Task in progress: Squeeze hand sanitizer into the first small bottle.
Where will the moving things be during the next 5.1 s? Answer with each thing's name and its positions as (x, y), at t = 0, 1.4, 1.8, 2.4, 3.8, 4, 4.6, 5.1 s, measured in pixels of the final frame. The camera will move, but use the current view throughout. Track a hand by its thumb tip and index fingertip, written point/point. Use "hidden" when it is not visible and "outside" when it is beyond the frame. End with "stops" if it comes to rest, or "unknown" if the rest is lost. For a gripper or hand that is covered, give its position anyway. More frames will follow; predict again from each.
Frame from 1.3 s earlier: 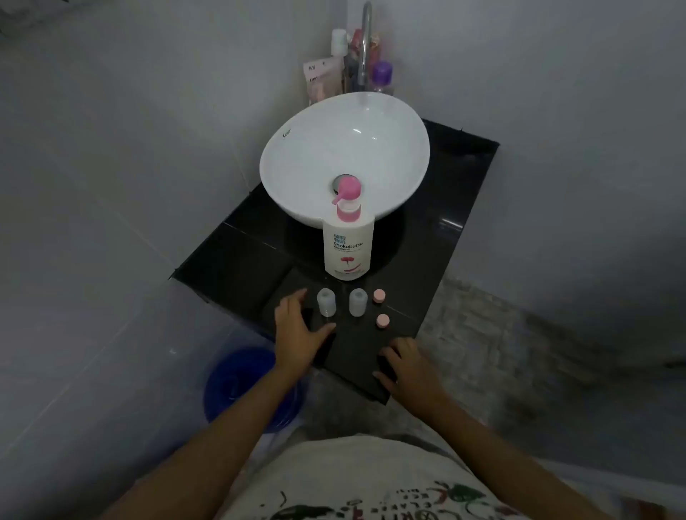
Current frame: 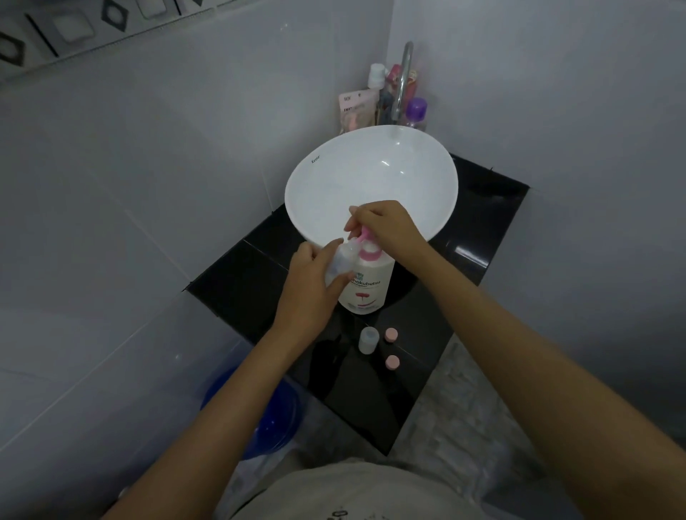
left hand: (353, 269)/(341, 236) (342, 265)/(341, 241) (341, 267)/(343, 246) (340, 266)/(343, 246) (339, 266)/(343, 247) (341, 259)/(344, 238) stops

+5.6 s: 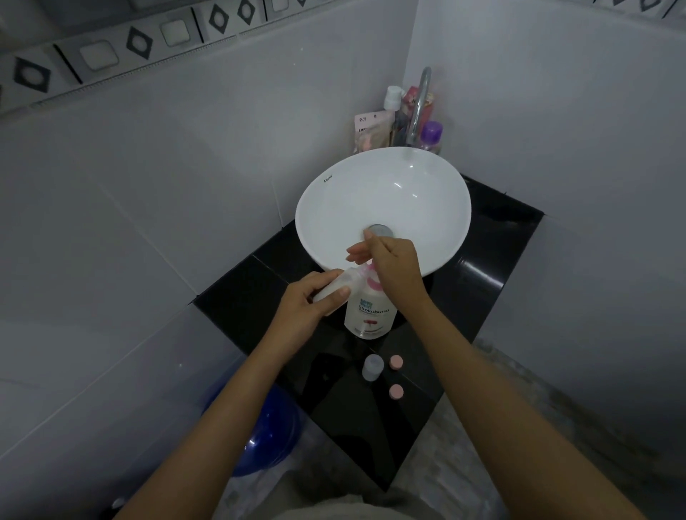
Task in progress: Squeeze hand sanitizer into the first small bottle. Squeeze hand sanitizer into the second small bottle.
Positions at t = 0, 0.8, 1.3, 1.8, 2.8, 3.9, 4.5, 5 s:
small translucent plastic bottle: (339, 285) (336, 293) (344, 296) (333, 283) (327, 359) stops
small translucent plastic bottle: (373, 368) (373, 368) (373, 368) (373, 368) (373, 368) (339, 308) (339, 290) (335, 282)
left hand: (346, 288)/(353, 270) (347, 291)/(353, 275) (353, 301)/(350, 280) (339, 289)/(334, 270) (340, 377)/(326, 344) (351, 320)/(347, 295) (352, 297)/(349, 263) (350, 283)/(348, 263)

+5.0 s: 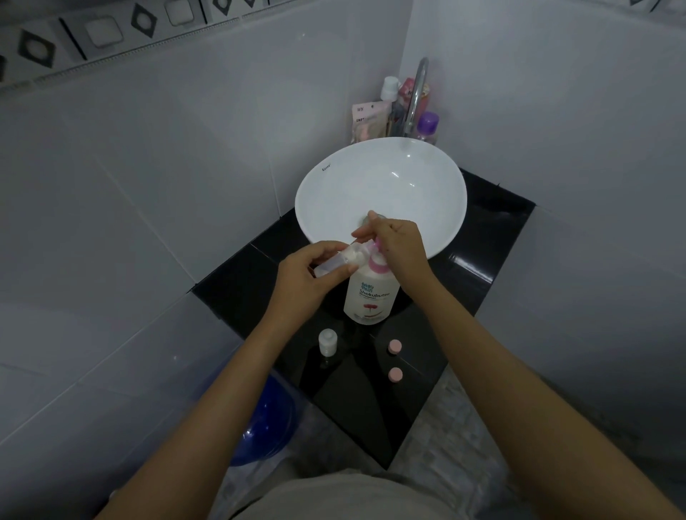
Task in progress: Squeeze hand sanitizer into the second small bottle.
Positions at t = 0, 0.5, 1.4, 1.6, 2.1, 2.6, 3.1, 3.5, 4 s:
right hand: (371, 214)/(356, 233) (362, 223)/(351, 242) (370, 223)/(351, 248) (367, 215)/(351, 238) (369, 213)/(352, 236) (370, 216)/(354, 235) (368, 215)/(352, 234) (369, 223)/(352, 242) (369, 226)/(352, 244)

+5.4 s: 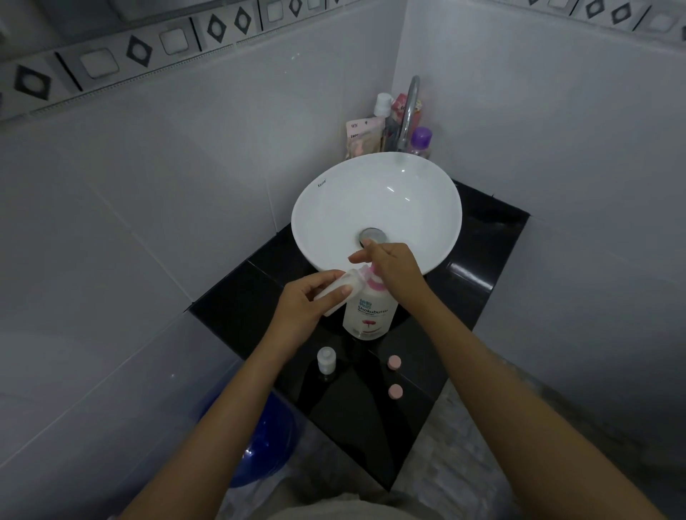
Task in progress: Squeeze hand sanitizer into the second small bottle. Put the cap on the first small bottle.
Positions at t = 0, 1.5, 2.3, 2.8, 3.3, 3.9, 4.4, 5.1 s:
small translucent plastic bottle: (339, 293) (331, 300) (332, 364) (335, 369) (354, 384) (352, 395) stops
small pink screw cap: (394, 362) (394, 362) (392, 363) (393, 354) (393, 375) (392, 389) stops
left hand: (349, 287)/(352, 271) (335, 299)/(339, 280) (331, 360)/(336, 343) (336, 365)/(337, 349) (362, 380)/(368, 365) (358, 390)/(366, 373) (363, 389)/(370, 377) (364, 387)/(373, 374)
right hand: (365, 238)/(349, 256) (393, 243)/(380, 256) (386, 355)/(398, 360) (391, 349)/(394, 347) (398, 380)/(391, 358) (394, 380)/(394, 383) (398, 374)/(396, 385) (395, 381)/(394, 379)

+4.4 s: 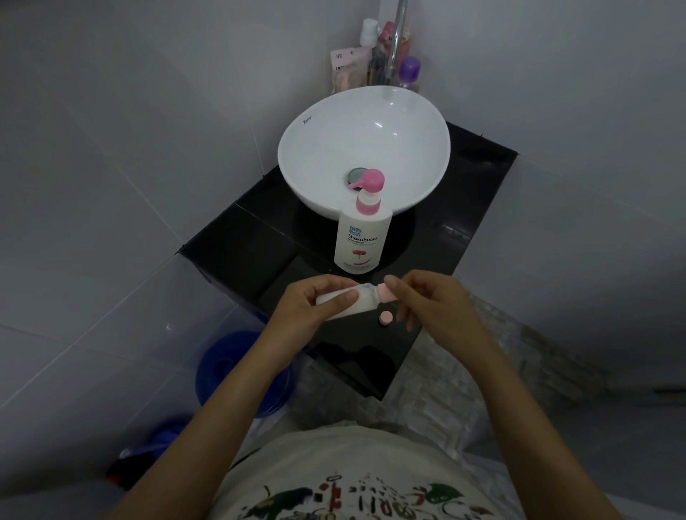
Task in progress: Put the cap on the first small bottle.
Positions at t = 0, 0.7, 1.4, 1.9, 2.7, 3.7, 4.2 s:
small pink screw cap: (386, 292) (385, 288) (386, 292) (384, 293) (388, 295) (364, 286) (357, 284)
left hand: (355, 295)/(362, 284) (356, 290)/(364, 281) (355, 293)/(365, 285) (354, 291)/(361, 285) (360, 301)/(366, 289) (316, 307)/(314, 292) (320, 304)/(316, 280)
right hand: (388, 278)/(386, 292) (385, 287)/(384, 287) (385, 288)/(383, 289) (382, 296)/(380, 288) (385, 297)/(381, 294) (359, 286)/(361, 287) (354, 296)/(356, 286)

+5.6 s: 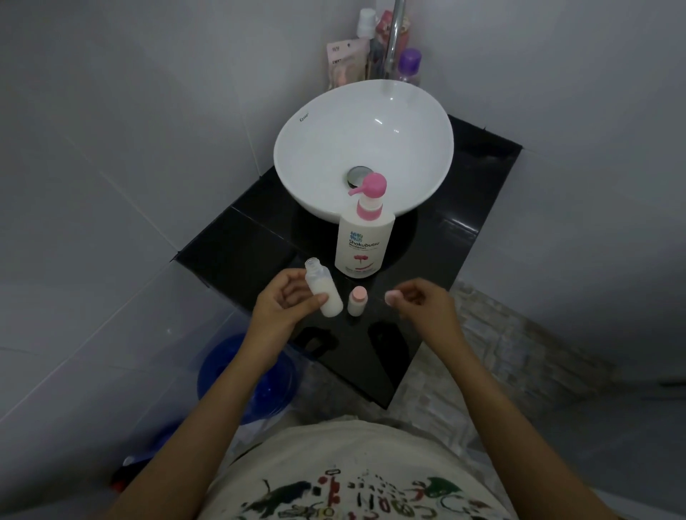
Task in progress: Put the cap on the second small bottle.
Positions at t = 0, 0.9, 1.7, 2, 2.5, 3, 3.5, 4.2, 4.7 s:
small translucent plastic bottle: (324, 288) (353, 308) (357, 317) (358, 321) (360, 320) (359, 319) (354, 332) (341, 317) (333, 302)
small pink screw cap: (393, 298) (392, 294) (397, 307) (399, 314) (400, 311) (399, 311) (392, 319) (347, 298) (334, 290)
left hand: (324, 298)/(316, 273) (354, 304)/(365, 285) (355, 314)/(366, 294) (358, 317)/(366, 296) (359, 316)/(367, 296) (356, 313)/(364, 297) (355, 333)/(359, 307) (347, 329)/(343, 304) (334, 312)/(334, 292)
right hand: (388, 294)/(392, 292) (395, 277)/(389, 283) (400, 295)/(390, 298) (397, 302)/(393, 308) (396, 306)/(392, 300) (397, 311)/(391, 305) (390, 319)/(385, 316) (378, 322)/(384, 295) (390, 317)/(395, 301)

